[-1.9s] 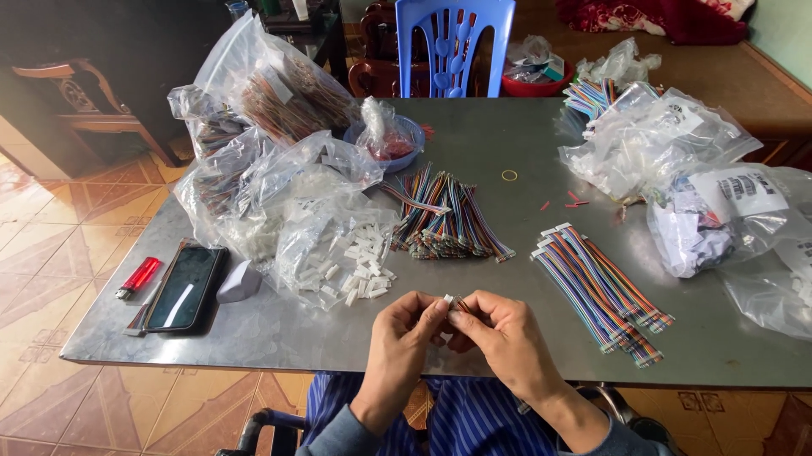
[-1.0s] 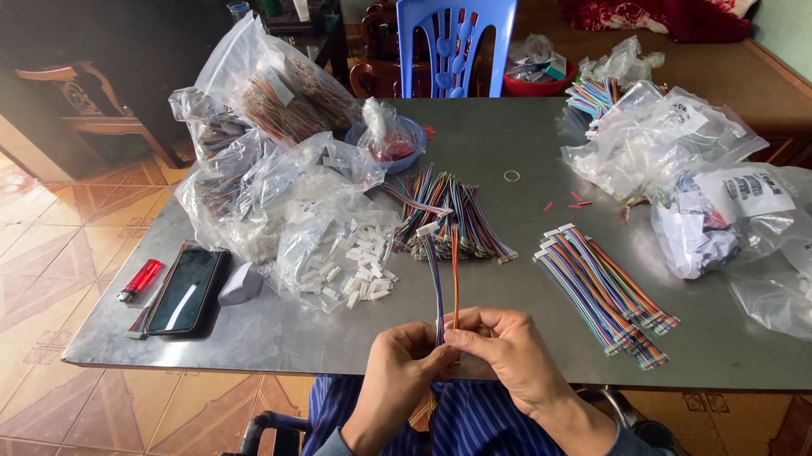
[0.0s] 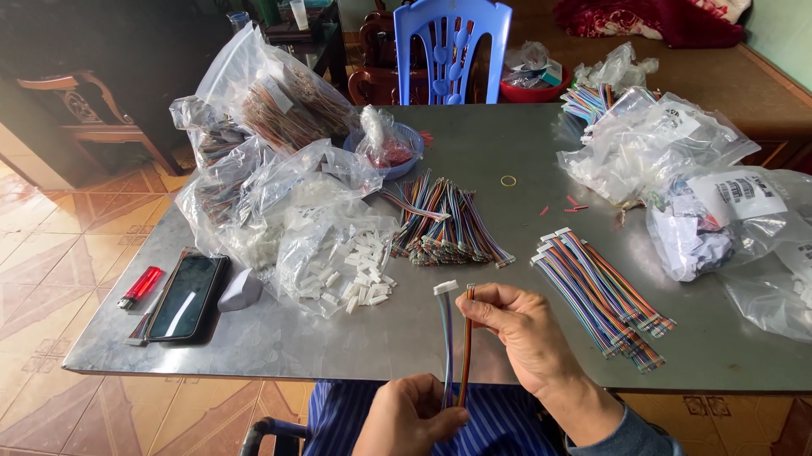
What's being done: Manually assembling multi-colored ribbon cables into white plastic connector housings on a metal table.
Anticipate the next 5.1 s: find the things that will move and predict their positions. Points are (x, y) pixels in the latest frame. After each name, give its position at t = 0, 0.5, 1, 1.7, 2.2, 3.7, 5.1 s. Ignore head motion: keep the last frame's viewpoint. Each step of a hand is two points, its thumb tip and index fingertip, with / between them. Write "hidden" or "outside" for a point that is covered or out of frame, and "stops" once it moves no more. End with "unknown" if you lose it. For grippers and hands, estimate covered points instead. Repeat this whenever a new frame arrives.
multi-colored ribbon cable: (457, 352) (478, 393) (492, 379) (492, 393) (513, 393) (505, 396) (482, 334)
left hand: (470, 413)/(442, 419) (438, 331)/(425, 344) (428, 344)/(432, 342) (426, 330)/(434, 325) (438, 340)/(442, 331) (442, 326)/(444, 319) (436, 300)/(441, 292)
right hand: (463, 306)/(461, 298) (434, 351)/(449, 361) (457, 325)/(458, 334) (446, 336)/(448, 348) (456, 336)/(456, 347) (459, 329)/(457, 343) (446, 303)/(448, 314)

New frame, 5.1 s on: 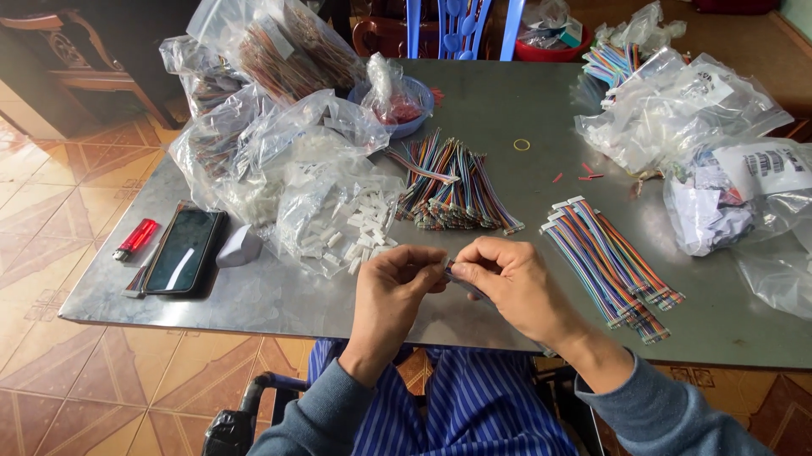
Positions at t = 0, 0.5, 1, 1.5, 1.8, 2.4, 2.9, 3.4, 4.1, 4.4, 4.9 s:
multi-colored ribbon cable: (488, 301) (491, 316) (492, 321) (489, 330) (483, 334) (469, 305) (532, 251) hidden hidden hidden hidden
multi-colored ribbon cable: hidden hidden hidden hidden hidden hidden hidden (499, 200) (475, 245) (462, 247) (466, 249)
left hand: (442, 265)/(447, 257) (446, 265)/(452, 278) (442, 269)/(440, 294) (432, 266)/(424, 298) (429, 262)/(419, 297) (423, 255)/(441, 296) (485, 337)/(471, 307) (444, 304)/(446, 302) (462, 296)/(456, 308) (451, 297)/(448, 311) (453, 302)/(449, 313)
right hand: (452, 268)/(454, 280) (453, 270)/(455, 285) (452, 288)/(455, 297) (447, 296)/(457, 313) (438, 299)/(451, 319) (460, 298)/(461, 308) (524, 249)/(523, 253) (502, 231)/(511, 210) (462, 286)/(460, 290) (449, 293)/(452, 300) (446, 291)/(440, 283)

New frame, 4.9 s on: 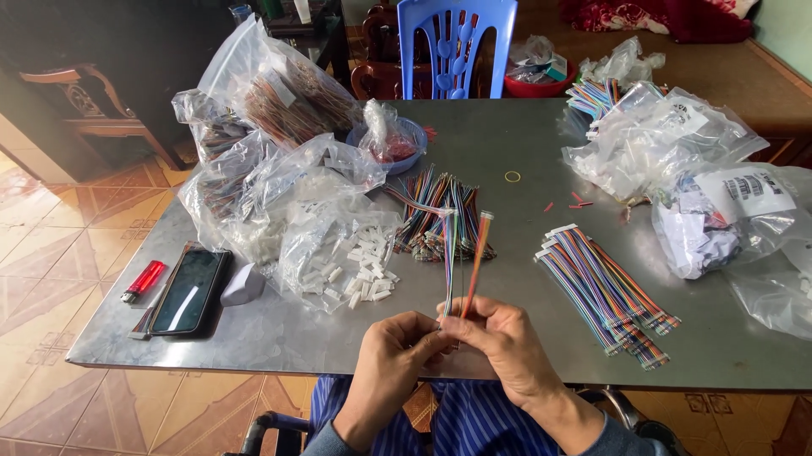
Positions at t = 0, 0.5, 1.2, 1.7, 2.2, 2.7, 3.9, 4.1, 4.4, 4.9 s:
multi-colored ribbon cable: (461, 279) (467, 287) (470, 326) (457, 372) (481, 370) (484, 365) (486, 333) (487, 333) (485, 326) (491, 333)
left hand: (450, 331)/(447, 343) (450, 342)/(444, 348) (455, 387)/(443, 396) (446, 319)/(432, 330) (442, 315)/(432, 330) (439, 311)/(436, 335) (443, 324)/(443, 319) (444, 320)/(440, 319) (437, 307)/(442, 304) (442, 309)/(448, 299)
right hand: (443, 321)/(438, 313) (440, 328)/(444, 324) (464, 298)/(472, 293) (429, 338)/(426, 339) (437, 333)/(428, 337) (443, 330)/(445, 342) (459, 312)/(456, 323) (459, 314)/(453, 319) (461, 311)/(454, 316) (455, 314)/(456, 327)

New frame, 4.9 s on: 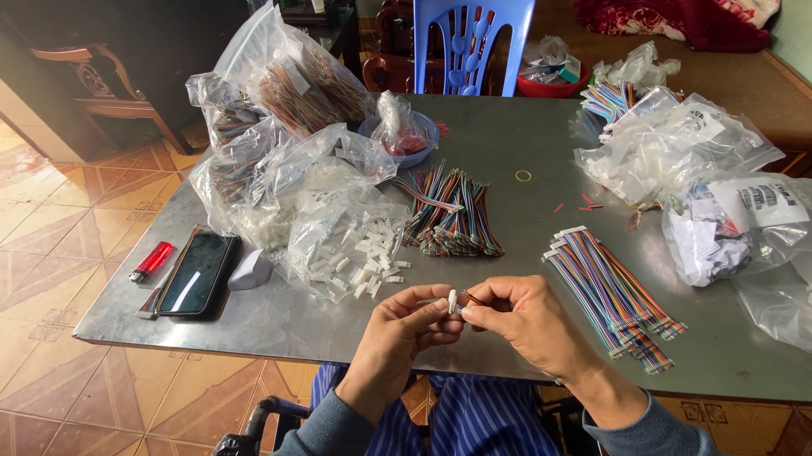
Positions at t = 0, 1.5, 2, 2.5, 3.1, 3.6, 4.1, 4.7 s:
left hand: (449, 304)/(455, 294) (455, 308)/(456, 295) (454, 304)/(456, 290) (454, 307)/(457, 294) (450, 304)/(455, 292) (448, 310)/(456, 296) (440, 292)/(453, 308) (449, 297)/(450, 326)

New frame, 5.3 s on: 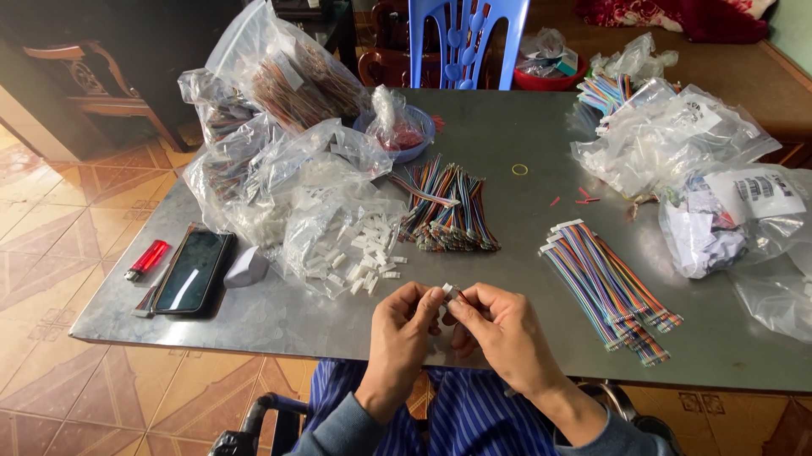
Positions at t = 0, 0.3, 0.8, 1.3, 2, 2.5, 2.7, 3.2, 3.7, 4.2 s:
multi-colored ribbon cable: (480, 334) (479, 338) (460, 300) (449, 287) (460, 326) (466, 371) (466, 368) (472, 359) (494, 350) (501, 372)
white plastic connector housing: (448, 290) (447, 286) (444, 230) (435, 216) (452, 263) hidden hidden hidden (437, 306) (442, 309)
left hand: (441, 289)/(442, 313) (440, 285)/(439, 312) (474, 351)/(462, 364) (458, 335)/(439, 353) (470, 393)/(458, 399) (444, 308)/(436, 318) (447, 304)/(446, 314) (441, 296)/(436, 313) (434, 310)/(438, 297) (437, 308)/(442, 303)
right hand: (450, 304)/(452, 321) (445, 304)/(450, 328) (488, 260)/(452, 270) (447, 327)/(443, 320) (466, 287)/(461, 282) (442, 328)/(450, 337) (447, 322)/(451, 332) (446, 312)/(446, 324) (464, 306)/(463, 314) (463, 313)/(461, 326)

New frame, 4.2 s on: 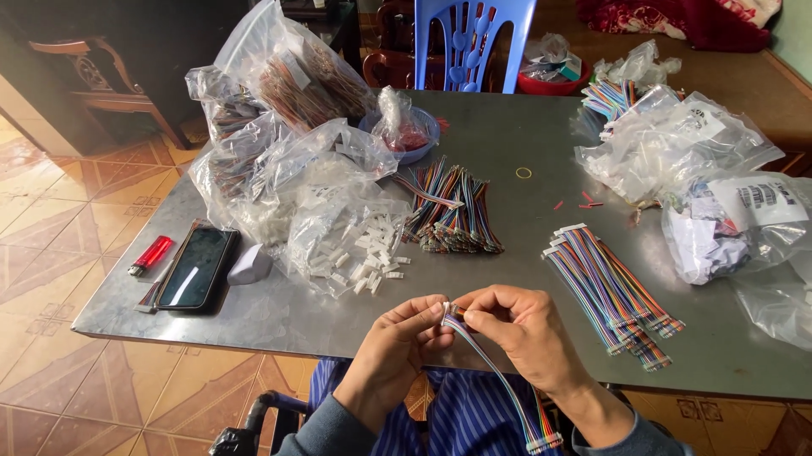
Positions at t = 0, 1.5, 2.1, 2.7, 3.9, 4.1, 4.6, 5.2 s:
multi-colored ribbon cable: (505, 374) (511, 376) (516, 367) (494, 334) (484, 352) (480, 351) (476, 347) hidden
white plastic connector housing: (447, 310) (454, 307) (455, 301) (455, 301) (443, 297) (438, 293) (437, 290) hidden
left hand: (441, 309)/(446, 304) (455, 312)/(456, 301) (456, 309)/(454, 298) (456, 307)/(454, 294) (436, 287)/(429, 317) (433, 280)/(421, 312) (449, 304)/(442, 285) (440, 297)/(446, 288)
right hand: (467, 314)/(465, 327) (472, 313)/(479, 334) (471, 305)/(463, 320) (464, 303)/(464, 320) (452, 323)/(465, 338) (449, 324)/(462, 340) (450, 324)/(462, 344) (486, 249)/(485, 220)

